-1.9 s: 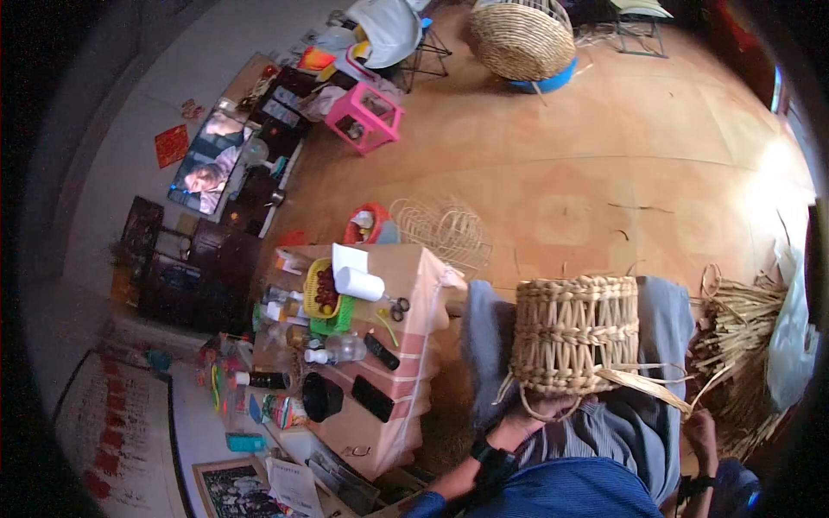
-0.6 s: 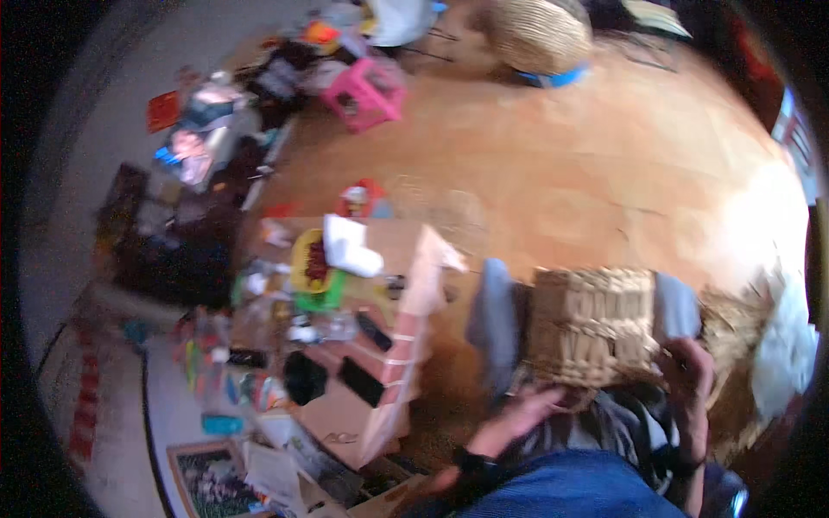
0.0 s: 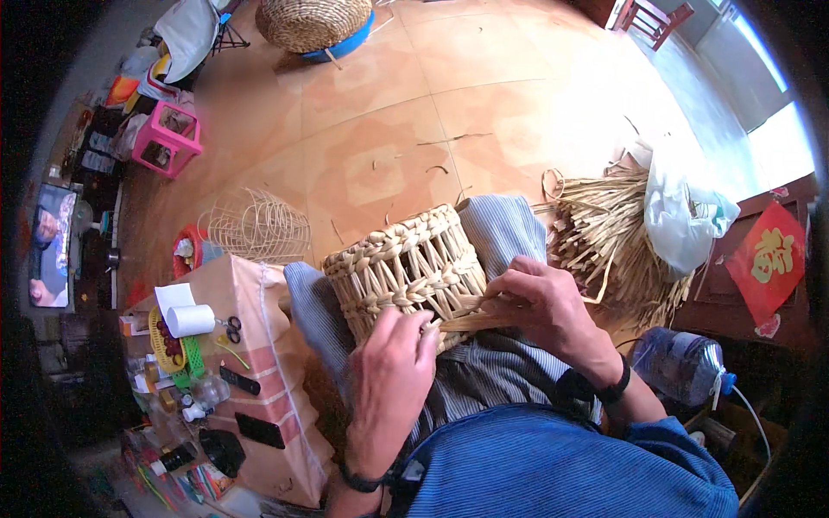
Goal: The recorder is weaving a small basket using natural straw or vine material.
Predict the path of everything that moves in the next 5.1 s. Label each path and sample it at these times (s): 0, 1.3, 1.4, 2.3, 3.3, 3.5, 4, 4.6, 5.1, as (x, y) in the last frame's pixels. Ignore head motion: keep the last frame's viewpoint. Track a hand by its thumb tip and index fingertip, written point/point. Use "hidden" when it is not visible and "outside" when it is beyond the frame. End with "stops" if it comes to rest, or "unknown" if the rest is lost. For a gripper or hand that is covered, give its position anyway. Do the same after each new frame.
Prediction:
small woven straw basket: (404, 278) (409, 285) (408, 286) (426, 274) (416, 285) stops
straw weaving strands: (477, 319) (466, 316) (465, 317) (472, 302) (471, 322) (467, 323) (467, 324) (506, 322) (501, 321)
left hand: (432, 335)/(424, 326) (451, 324)/(441, 295) (451, 324)/(441, 296) (458, 322)/(449, 297) (455, 329)/(445, 305) (454, 333)/(447, 312) (448, 334)/(444, 315) (453, 336)/(439, 313) (445, 343)/(443, 324)
right hand: (492, 314)/(495, 296) (465, 306)/(475, 290) (459, 306)/(473, 290) (481, 288)/(485, 282) (477, 314)/(472, 302) (473, 315)/(470, 306) (469, 312)/(469, 305) (504, 289)/(504, 291) (495, 297)/(499, 294)

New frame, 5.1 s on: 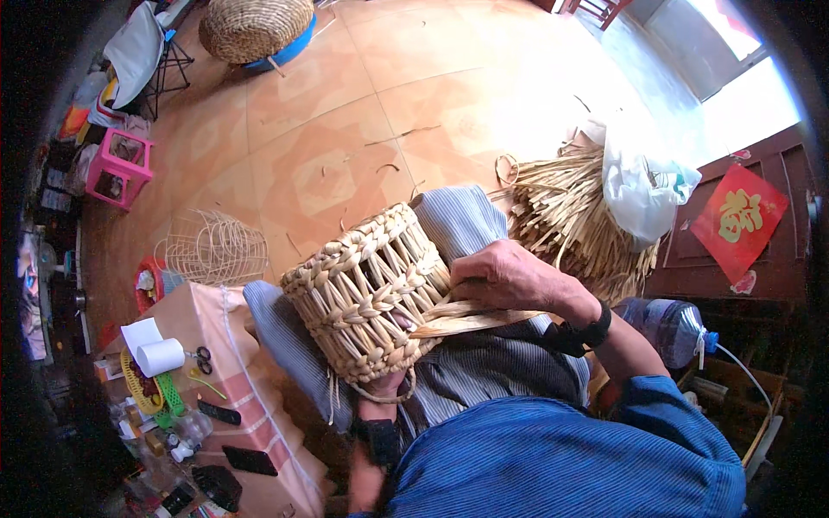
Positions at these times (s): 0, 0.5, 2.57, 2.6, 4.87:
small woven straw basket: (369, 291) (365, 294) (375, 293) (374, 294) (385, 278)
straw weaving strands: (469, 317) (465, 315) (443, 325) (442, 325) (447, 294)
left hand: (414, 346)/(409, 327) (408, 345)/(399, 331) (421, 342)/(399, 317) (422, 341)/(399, 317) (427, 333)/(427, 307)
right hand: (458, 294)/(462, 289) (461, 288)/(464, 288) (447, 344)/(460, 335) (447, 343)/(462, 335) (447, 284)/(449, 278)

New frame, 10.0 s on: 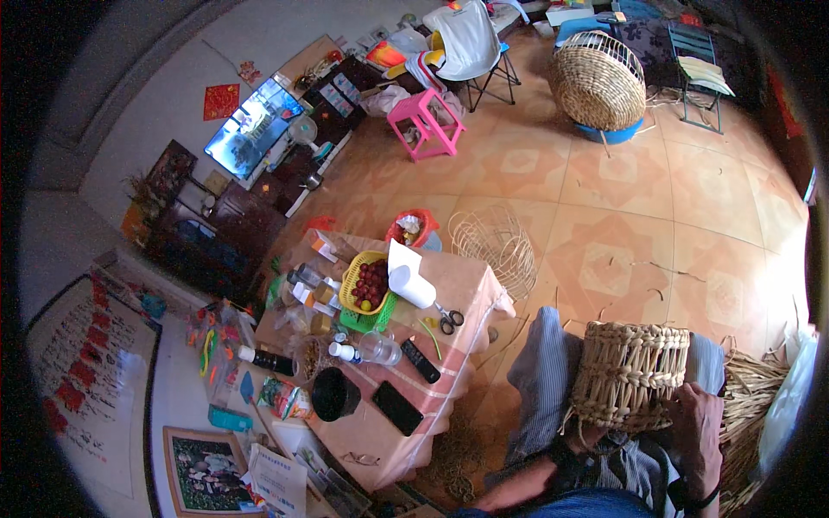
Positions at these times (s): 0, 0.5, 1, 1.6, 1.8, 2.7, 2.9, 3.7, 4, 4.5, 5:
small woven straw basket: (630, 376) (629, 375) (629, 375) (629, 376) (617, 379) (608, 373) (606, 372) (611, 372) (620, 380) (628, 376) (626, 378)
left hand: (615, 424)/(623, 402) (615, 423)/(623, 401) (612, 420)/(619, 396) (615, 433)/(621, 406) (608, 430)/(613, 403) (592, 428)/(606, 408) (585, 428)/(601, 410) (606, 423)/(615, 395) (612, 436)/(617, 410) (621, 410)/(633, 392) (618, 419)/(621, 396)
right hand: (679, 402)/(685, 402) (673, 400)/(681, 402) (676, 401)/(683, 406) (676, 401)/(683, 399) (669, 412)/(676, 407) (664, 414)/(666, 406) (663, 412)/(664, 403) (661, 412)/(666, 396) (662, 417)/(666, 403) (671, 408)/(675, 402) (667, 416)/(673, 411)

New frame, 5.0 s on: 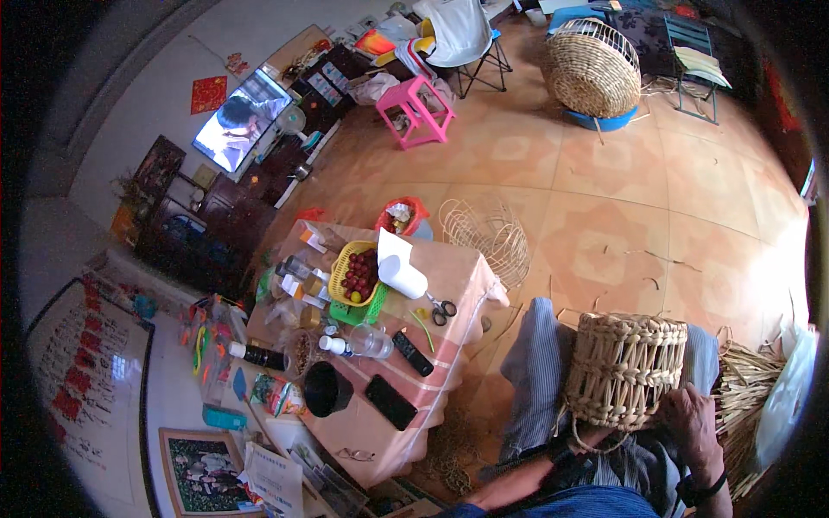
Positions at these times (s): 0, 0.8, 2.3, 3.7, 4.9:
straw weaving strands: (662, 409) hidden (649, 421) (680, 445) (648, 431)
left hand: (617, 411)/(620, 387) (570, 437)/(586, 438) (623, 423)/(630, 405) (555, 395)/(557, 386) (638, 419)/(634, 388)
right hand: (667, 410)/(673, 406) (666, 399)/(673, 398) (657, 439)/(664, 430) (728, 464)/(735, 475) (648, 427)/(658, 421)

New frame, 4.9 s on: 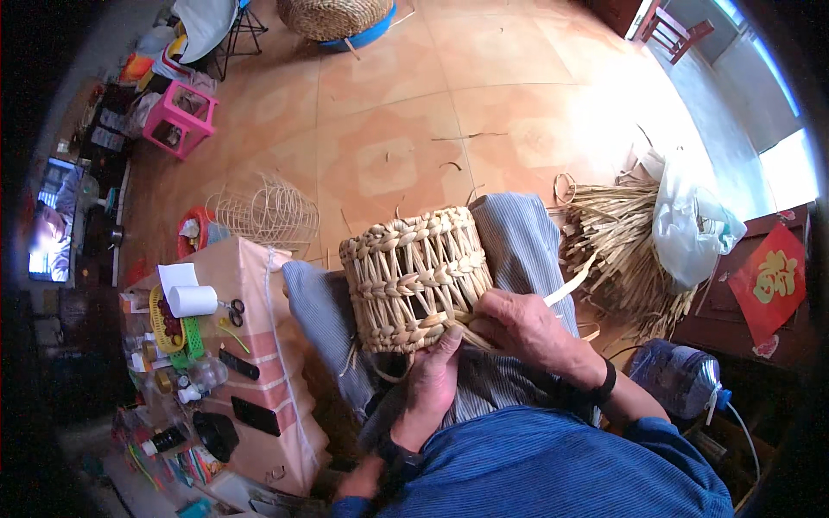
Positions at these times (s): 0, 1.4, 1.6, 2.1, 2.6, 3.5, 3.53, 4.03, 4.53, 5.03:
small woven straw basket: (417, 278) (424, 275) (426, 272) (429, 265) stops
straw weaving strands: (482, 334) (573, 289) (567, 295) (562, 302) (503, 309) (486, 311) (486, 311) (505, 304) (483, 316) (478, 312)
left hand: (455, 329)/(440, 294) (464, 330)/(465, 315) (475, 327)/(473, 306) (478, 323)/(481, 302) (470, 314)/(477, 295) (453, 311)/(464, 291) (452, 311)/(463, 291) (437, 314)/(450, 294) (431, 315)/(440, 301) (435, 315)/(450, 297)
right hand: (478, 330)/(487, 318) (481, 309)/(492, 301) (476, 301)/(484, 291) (482, 308)/(484, 296) (509, 298)/(517, 294) (500, 303)/(501, 292) (499, 302)/(498, 291) (511, 289)/(509, 286) (501, 289)/(509, 290) (491, 298)/(497, 297)

